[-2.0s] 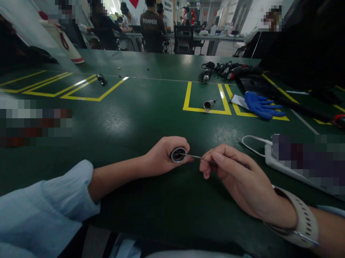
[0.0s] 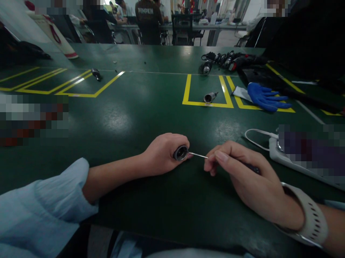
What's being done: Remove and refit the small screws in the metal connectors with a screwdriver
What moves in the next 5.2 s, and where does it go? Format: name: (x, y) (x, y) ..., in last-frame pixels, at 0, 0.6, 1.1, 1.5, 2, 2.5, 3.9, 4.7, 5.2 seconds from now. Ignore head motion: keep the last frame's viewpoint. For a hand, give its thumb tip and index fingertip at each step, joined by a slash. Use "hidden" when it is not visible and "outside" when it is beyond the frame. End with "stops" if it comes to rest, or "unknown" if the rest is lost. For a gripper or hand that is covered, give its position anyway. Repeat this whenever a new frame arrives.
purple-handled screwdriver: (224, 162) (223, 166) (223, 167) (222, 166) (227, 168) (227, 165) (227, 158) (228, 184) (220, 184)
round metal connector: (181, 153) (177, 148) (175, 145) (176, 149) (179, 153) (183, 161) (179, 151) (175, 144) (171, 139)
left hand: (191, 157)/(184, 156) (189, 152)/(182, 152) (192, 151)/(183, 150) (190, 153)/(182, 154) (192, 158)/(186, 153) (192, 163)/(188, 160) (194, 158)/(186, 152) (193, 149)/(182, 144) (191, 143)/(180, 138)
right hand: (216, 154)/(211, 168) (213, 163)/(204, 171) (215, 167)/(208, 173) (212, 165)/(205, 171) (219, 164)/(212, 174) (214, 151)/(211, 173) (222, 148)/(219, 161) (215, 188)/(210, 199) (213, 190)/(204, 197)

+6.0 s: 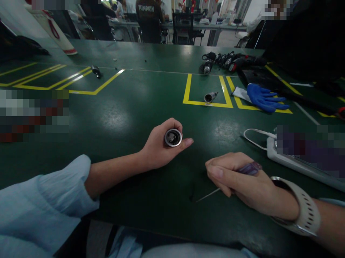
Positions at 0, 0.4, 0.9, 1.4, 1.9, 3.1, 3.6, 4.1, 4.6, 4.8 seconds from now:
purple-handled screwdriver: (233, 179) (226, 176) (238, 162) (223, 147) (232, 139) (228, 152) (200, 193) (209, 193) (216, 204) (224, 211)
round metal connector: (173, 138) (173, 138) (174, 138) (179, 146) (162, 112) (192, 90) stops
round metal connector: (210, 97) (210, 97) (210, 97) (210, 97) (210, 97) (210, 97) (210, 97) (205, 103) (199, 112) (165, 124)
small screw: (192, 199) (182, 179) (186, 162) hidden hidden hidden hidden hidden hidden hidden
left hand: (191, 141)/(182, 137) (192, 142)/(182, 138) (191, 142)/(182, 139) (197, 156)/(185, 146) (184, 115)/(171, 112) (193, 85)/(190, 78) (204, 238)/(217, 224) (223, 95)/(215, 87) (207, 118)/(206, 107) (177, 134)/(177, 122)
right hand: (209, 169)/(236, 202) (206, 163)/(221, 192) (234, 141)/(237, 173) (218, 141)/(218, 152) (234, 136)/(228, 141) (222, 152)/(215, 156) (196, 217)/(177, 195) (204, 221)/(193, 211) (212, 226)/(201, 222) (216, 225)/(200, 226)

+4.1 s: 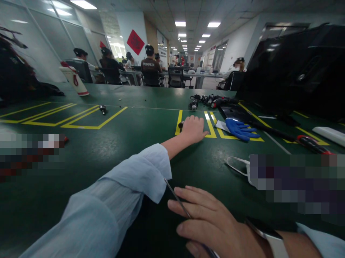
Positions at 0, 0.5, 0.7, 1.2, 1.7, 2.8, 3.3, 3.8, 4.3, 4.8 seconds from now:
purple-handled screwdriver: (191, 218) (195, 227) (198, 230) (203, 190) (204, 183) (212, 190) (206, 184) (200, 202) (194, 212) (200, 180)
round metal connector: (193, 137) (187, 145) (160, 158) (166, 183) (173, 183) (163, 159) (166, 167) (168, 174) (166, 175) (161, 164)
left hand: (205, 131)/(199, 124) (192, 151)/(191, 142) (168, 167)/(168, 157) (165, 188)/(173, 183) (172, 187)/(177, 179) (160, 158)/(168, 156) (165, 173)/(172, 161) (172, 179)/(174, 167) (170, 176)/(171, 170) (165, 168)/(166, 159)
right hand: (186, 244)/(178, 235) (191, 246)/(183, 243) (194, 246)/(179, 242) (204, 188)/(190, 191) (195, 179)/(191, 187) (197, 178)/(205, 198) (206, 173)/(206, 188) (190, 204)/(188, 209) (181, 210)/(182, 218) (188, 169)/(197, 189)

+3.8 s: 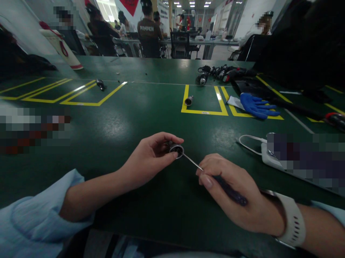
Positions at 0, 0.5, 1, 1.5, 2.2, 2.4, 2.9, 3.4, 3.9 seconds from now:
purple-handled screwdriver: (217, 180) (210, 189) (218, 156) (208, 155) (212, 161) (208, 164) (206, 166) (213, 151) (202, 150)
round metal connector: (176, 150) (174, 151) (168, 140) (167, 140) (170, 142) (171, 143) (170, 145) (164, 137) (171, 142)
left hand: (181, 155)/(183, 143) (179, 152)/(180, 146) (173, 143)/(174, 135) (171, 142)/(173, 134) (174, 144)/(175, 135) (176, 144)/(178, 135) (174, 143)/(179, 137) (169, 136)/(171, 129) (176, 142)/(175, 134)
right hand: (205, 181)/(202, 186) (195, 187)/(195, 194) (202, 144)/(213, 167) (195, 144)/(203, 161) (204, 159)/(203, 170) (196, 163)/(196, 174) (192, 164)/(194, 174) (203, 140)/(204, 156) (194, 141)/(195, 155)

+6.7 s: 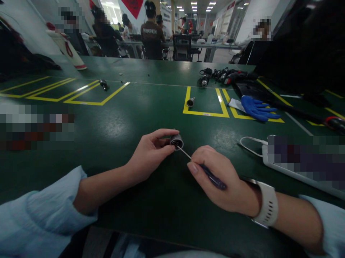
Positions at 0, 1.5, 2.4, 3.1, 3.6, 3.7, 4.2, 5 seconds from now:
purple-handled screwdriver: (203, 168) (204, 206) (207, 206) (209, 208) (210, 212) (210, 212) (209, 206) (243, 173)
round metal connector: (191, 102) (191, 102) (191, 102) (191, 102) (191, 102) (191, 102) (186, 113) (173, 143)
round metal connector: (176, 143) (183, 124) (214, 109) (124, 95) (125, 100) stops
left hand: (179, 148)/(180, 133) (185, 128)/(186, 114) (213, 110)/(220, 100) (131, 94)/(124, 87) (136, 89)/(126, 77) (164, 96)/(158, 85) (197, 106)/(200, 104) (188, 155)/(187, 139)
right hand: (190, 167)/(192, 177) (196, 215)/(199, 219) (202, 220)/(205, 221) (205, 224)/(206, 225) (206, 231)/(208, 232) (204, 232)/(207, 230) (205, 226)/(207, 226) (240, 168)/(233, 183)

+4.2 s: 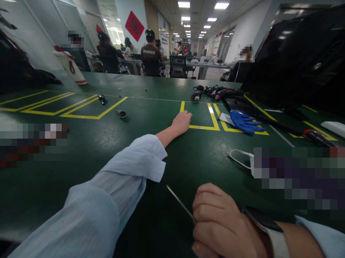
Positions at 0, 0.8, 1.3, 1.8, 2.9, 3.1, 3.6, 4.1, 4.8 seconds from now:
purple-handled screwdriver: (196, 222) (222, 188) (216, 196) (209, 196) (201, 194) (199, 195) (203, 179) (209, 182) (200, 199)
round metal connector: (179, 128) (165, 160) (173, 175) (169, 169) (163, 160) (161, 155) (160, 154) (167, 159) (170, 168)
left hand: (190, 121)/(193, 120) (179, 170)/(178, 155) (184, 182)/(181, 177) (167, 173)/(171, 172) (155, 161)/(168, 159) (158, 158)/(171, 151) (166, 165)/(173, 151) (168, 164)/(177, 149) (177, 167)/(181, 157)
right hand: (190, 242)/(194, 243) (220, 184)/(214, 197) (206, 193)/(209, 210) (197, 191)/(199, 205) (190, 188)/(194, 206) (186, 191)/(191, 209) (194, 170)/(198, 184) (197, 172)/(205, 190) (187, 199)/(188, 209)

